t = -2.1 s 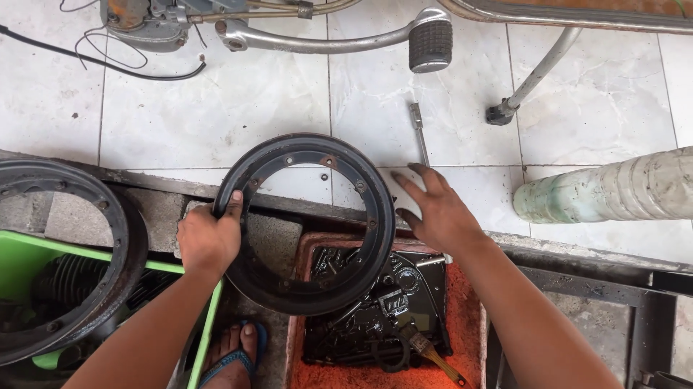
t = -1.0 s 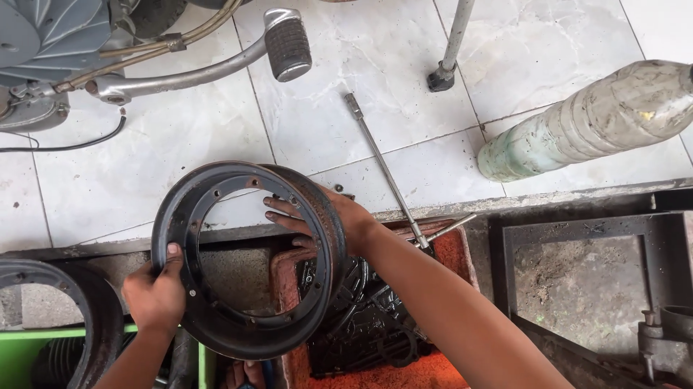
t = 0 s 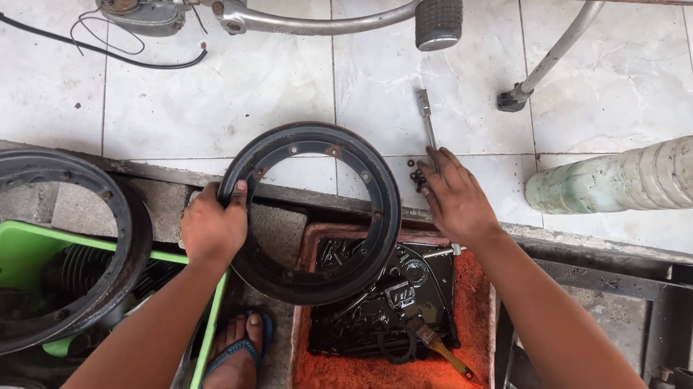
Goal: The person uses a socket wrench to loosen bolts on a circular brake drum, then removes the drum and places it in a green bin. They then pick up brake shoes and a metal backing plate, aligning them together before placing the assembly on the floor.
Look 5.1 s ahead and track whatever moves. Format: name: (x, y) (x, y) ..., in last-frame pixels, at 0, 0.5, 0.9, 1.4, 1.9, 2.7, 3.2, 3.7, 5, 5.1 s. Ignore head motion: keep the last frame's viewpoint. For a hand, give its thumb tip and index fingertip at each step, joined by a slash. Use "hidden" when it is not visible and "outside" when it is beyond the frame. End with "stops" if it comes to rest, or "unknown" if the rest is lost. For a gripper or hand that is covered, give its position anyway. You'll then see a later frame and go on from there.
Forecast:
black metal wheel rim (brake drum ring): (310, 213) (312, 210) (316, 199) (313, 202) (298, 204) stops
small metal nut: hidden hidden hidden hidden hidden hidden (409, 151) (271, 173) (256, 170) (255, 168)
left hand: (241, 183)/(231, 197) (213, 186)/(218, 196) (215, 189)/(224, 200) (229, 210)/(200, 215) outside/(417, 351) (177, 213)/(185, 196) (234, 149)/(246, 146) (224, 142)/(230, 138) (221, 139)/(238, 144) (221, 140)/(237, 143)
right hand: (423, 190)/(416, 165) (424, 196)/(422, 194) (416, 204)/(409, 203) (419, 203)/(425, 209) (447, 165)/(442, 155) (413, 178)/(422, 169) (415, 154)/(416, 147) (284, 179)/(273, 166) (264, 172)/(260, 163) (268, 173)/(262, 163)

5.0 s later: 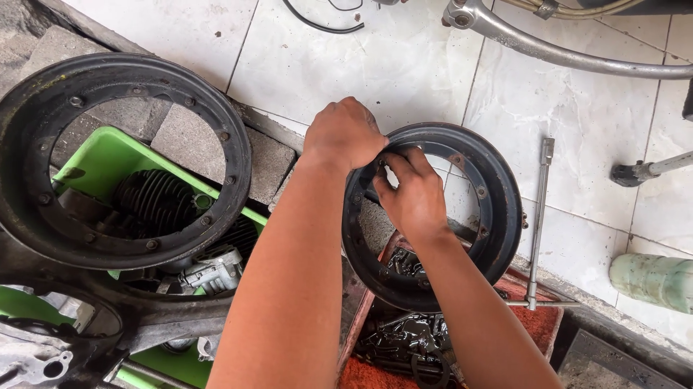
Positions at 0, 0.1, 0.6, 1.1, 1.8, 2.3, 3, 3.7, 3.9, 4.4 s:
left hand: (359, 123)/(369, 133) (360, 124)/(368, 131) (360, 129)/(368, 133) (360, 132)/(369, 136) (358, 125)/(363, 125) (359, 126)/(361, 119) (361, 127)/(361, 121) (361, 132)/(363, 130) (353, 133)/(358, 131) (361, 139)/(366, 124)
right hand: (383, 168)/(383, 159) (385, 170)/(385, 159) (383, 166)/(383, 160) (377, 171)/(391, 161) (378, 173)/(391, 171) (376, 180)/(390, 179) (383, 167)/(392, 161) (399, 174)/(419, 183) (538, 163)/(545, 174) (548, 237)/(532, 222)

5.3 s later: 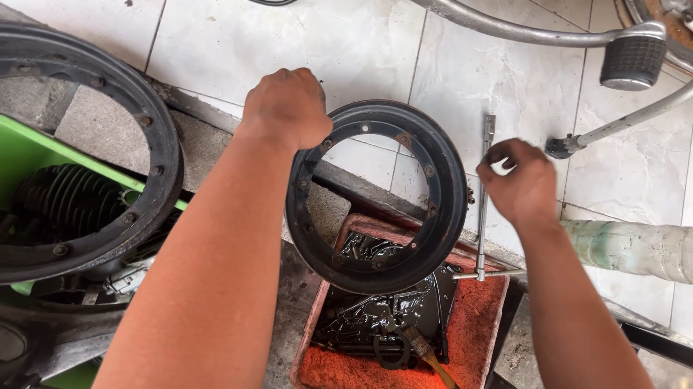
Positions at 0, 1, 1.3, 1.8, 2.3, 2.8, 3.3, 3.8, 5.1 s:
small metal nut: (483, 163) hidden hidden hidden hidden hidden hidden hidden (310, 229)
right hand: (484, 166)/(487, 161) (324, 242)/(316, 226) (326, 245)/(316, 228) (335, 232)/(330, 237) (336, 231)/(328, 237) (324, 237)/(325, 228) (331, 235)/(325, 233) (324, 233)/(334, 237) (483, 199)/(474, 186)

